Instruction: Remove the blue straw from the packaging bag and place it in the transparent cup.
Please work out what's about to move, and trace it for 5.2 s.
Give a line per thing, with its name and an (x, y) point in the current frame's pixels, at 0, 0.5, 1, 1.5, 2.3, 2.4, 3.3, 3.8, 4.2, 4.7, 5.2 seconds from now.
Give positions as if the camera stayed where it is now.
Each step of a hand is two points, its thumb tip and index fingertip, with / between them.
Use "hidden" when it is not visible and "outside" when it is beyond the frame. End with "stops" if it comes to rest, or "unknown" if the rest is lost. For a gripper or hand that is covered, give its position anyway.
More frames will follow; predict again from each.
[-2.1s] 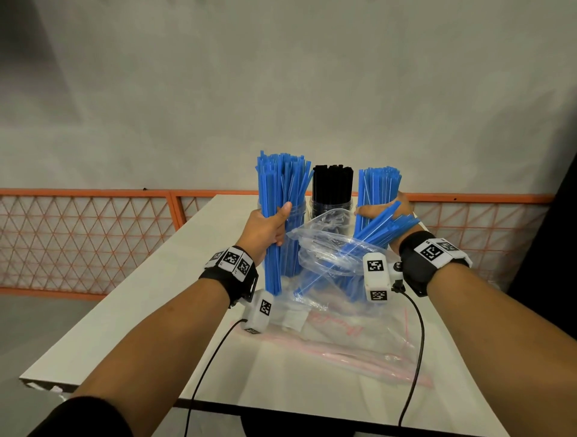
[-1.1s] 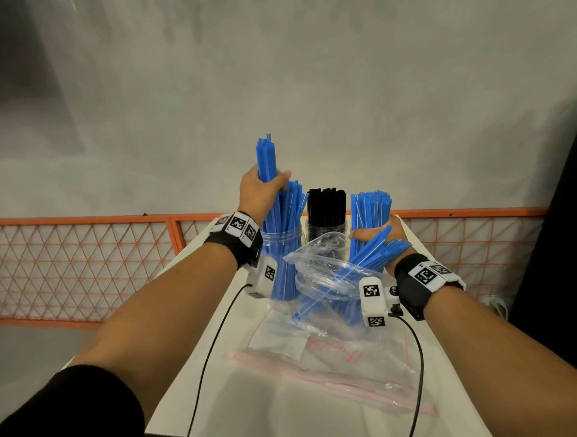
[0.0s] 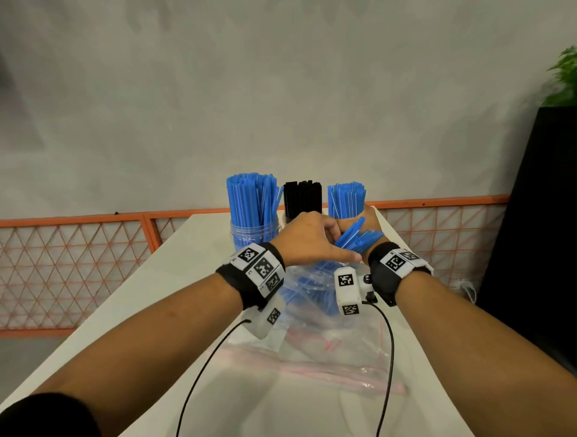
bunch of blue straws: (338, 256) (327, 249) (301, 241) (284, 200) (254, 250) (254, 250) (228, 163) (252, 183) (253, 181) (260, 228) hidden
left hand: (359, 259)/(339, 250) (347, 251)/(333, 250) (320, 215)/(315, 219) (295, 175)/(298, 187) (267, 224)/(267, 232) (267, 221)/(265, 228) (244, 143)/(249, 165) (268, 167)/(269, 191) (267, 145)/(243, 131) (275, 172)/(267, 185) (301, 179)/(303, 166)
right hand: (342, 214)/(339, 204) (339, 216)/(343, 216) (327, 225)/(333, 213) (326, 224)/(334, 214) (326, 222)/(337, 210) (325, 222)/(337, 209) (327, 222)/(336, 211) stops

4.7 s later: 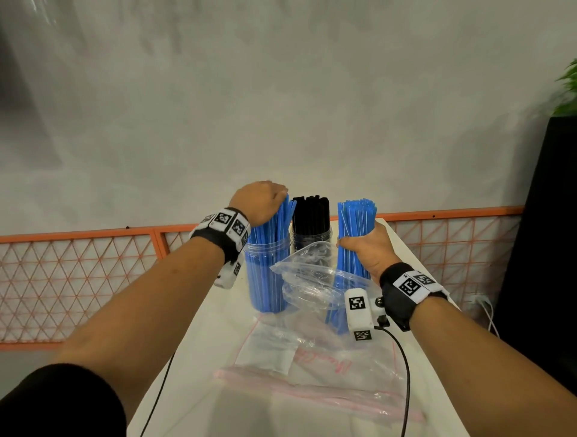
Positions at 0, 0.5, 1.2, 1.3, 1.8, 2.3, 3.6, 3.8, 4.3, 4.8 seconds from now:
bunch of blue straws: hidden hidden (330, 257) (329, 257) (310, 244) (303, 254) (260, 268) (253, 251) (242, 199) (242, 189)
bunch of blue straws: (352, 259) (352, 259) (357, 260) (357, 261) (355, 259) (342, 258) (341, 260) (342, 260) (343, 259) (303, 251)
clear plastic packaging bag: (316, 341) (318, 339) (330, 343) (329, 343) (322, 339) (319, 343) (319, 345) (319, 345) (317, 343) (297, 342)
left hand: (282, 189)/(274, 201) (308, 196)/(310, 183) (347, 229)/(342, 220) (346, 229)/(341, 219) (325, 214)/(327, 214) (321, 231)/(321, 241) (280, 257)/(269, 271) (270, 233)/(265, 253) (264, 184)/(260, 199) (261, 177)/(257, 194)
right hand: (337, 240)/(345, 231) (335, 240)/(343, 230) (339, 234)/(342, 222) (339, 235)/(343, 222) (336, 238)/(348, 225) (321, 253)/(326, 239) (320, 256)/(329, 242) (321, 255)/(329, 241) (321, 255)/(331, 241) (285, 254)/(284, 234)

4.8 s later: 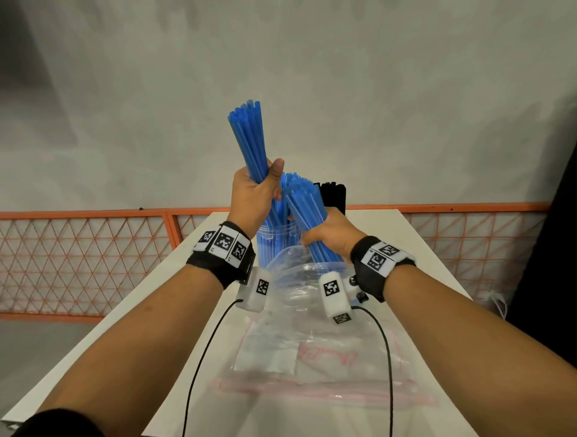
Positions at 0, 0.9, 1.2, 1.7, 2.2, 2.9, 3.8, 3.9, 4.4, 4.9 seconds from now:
bunch of blue straws: (259, 171) (265, 173) (273, 178) (273, 174) (276, 218) hidden hidden hidden hidden hidden
bunch of blue straws: hidden hidden hidden hidden hidden (313, 237) (303, 233) (307, 243) (247, 172) (246, 250)
bunch of blue straws: (318, 238) (307, 245) (322, 242) (321, 243) (327, 244) (337, 243) (347, 245) (344, 244) (331, 243) (314, 246)
left hand: (279, 159)/(274, 177) (282, 161)/(274, 174) (289, 175)/(277, 169) (284, 125)/(279, 78) (296, 175)/(297, 161) (331, 218)/(325, 210) (317, 205)/(321, 203) (322, 224)/(324, 222) (256, 150)/(263, 147) (261, 235)/(264, 237)
right hand: (299, 241)/(299, 220) (291, 247)/(286, 232) (305, 241)/(304, 222) (304, 244)/(306, 227) (308, 241)/(309, 222) (316, 228)/(319, 214) (327, 236)/(334, 225) (322, 242)/(327, 226) (316, 250)/(319, 240) (291, 244)/(296, 229)

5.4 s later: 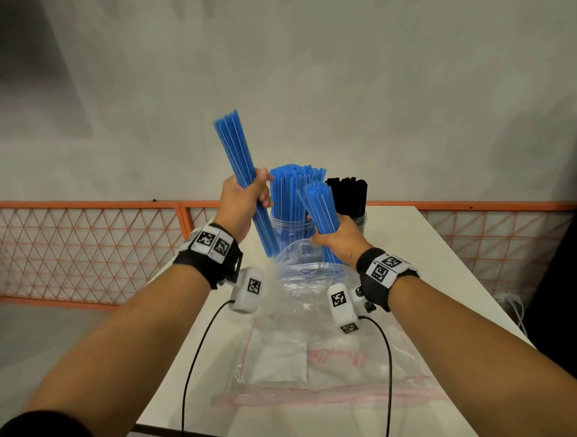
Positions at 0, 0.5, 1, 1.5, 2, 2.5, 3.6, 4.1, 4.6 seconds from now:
bunch of blue straws: (249, 185) (270, 139) (272, 142) (271, 153) (270, 151) (288, 160) (299, 206) (298, 212) (298, 214)
bunch of blue straws: (329, 236) (323, 227) (317, 223) (318, 222) (318, 233) (329, 233) (361, 244) (371, 249) (371, 248)
clear plastic packaging bag: (316, 332) (315, 330) (313, 330) (315, 329) (315, 330) (315, 329) (327, 326) (328, 330) (330, 333)
left hand: (265, 169)/(269, 181) (290, 113)/(286, 141) (289, 118)/(288, 143) (284, 135)/(286, 161) (284, 132)/(287, 158) (305, 145)/(293, 158) (325, 166)/(316, 158) (312, 168)/(324, 161) (315, 167)/(328, 164)
right hand: (307, 238)/(312, 222) (298, 227)/(307, 216) (289, 218)/(307, 213) (296, 218)/(310, 212) (299, 233)/(307, 215) (308, 233)/(319, 214) (341, 240)/(354, 229) (350, 242)/(360, 235) (351, 240)/(364, 232)

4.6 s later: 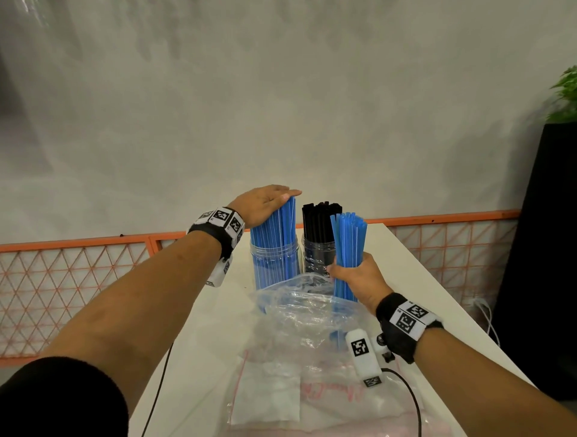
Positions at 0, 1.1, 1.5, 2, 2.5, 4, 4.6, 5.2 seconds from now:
bunch of blue straws: hidden (326, 265) (315, 261) (288, 227) (238, 248) (245, 175) (240, 184) (247, 186)
bunch of blue straws: (346, 270) (354, 263) (354, 261) (338, 263) (316, 258) (292, 246) (293, 242) (301, 246)
clear plastic packaging bag: (314, 360) (326, 366) (326, 366) (324, 366) (306, 371) (297, 366) (297, 363) (301, 362)
left hand: (287, 196)/(299, 192) (341, 242)/(338, 234) (332, 243)/(331, 241) (305, 209)/(305, 220) (253, 231)/(252, 235) (263, 162)/(264, 180) (255, 169)/(259, 186) (262, 174)/(266, 193)
right hand: (326, 264)/(338, 255) (334, 255)/(337, 240) (337, 255)/(340, 255) (321, 264)/(326, 266) (299, 259)/(305, 262) (264, 255)/(279, 241) (270, 239)/(281, 237) (278, 238)/(286, 240)

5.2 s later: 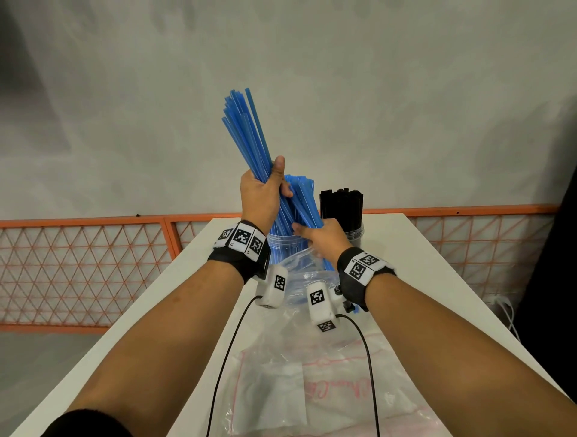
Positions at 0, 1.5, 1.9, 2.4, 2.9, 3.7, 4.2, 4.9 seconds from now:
bunch of blue straws: (262, 169) (279, 204) (291, 228) hidden hidden hidden hidden hidden
bunch of blue straws: (317, 234) (315, 230) (366, 229) (362, 242) (311, 176) (248, 261) (239, 223) (259, 150)
clear plastic packaging bag: (313, 356) (306, 352) (325, 351) (331, 357) (329, 359) (325, 363) stops
left hand: (278, 155)/(282, 177) (294, 162)/(286, 140) (317, 183)/(302, 166) (384, 242)/(373, 236) (330, 133)/(319, 153) (269, 244)/(262, 249) (262, 220)/(259, 232) (290, 141)/(278, 161)
right hand: (292, 225)/(301, 227) (293, 228)/(302, 231) (344, 221)/(354, 229) (343, 249)/(343, 244) (329, 275)/(344, 275) (289, 254)/(288, 230) (294, 247)/(299, 233) (279, 230)/(300, 231)

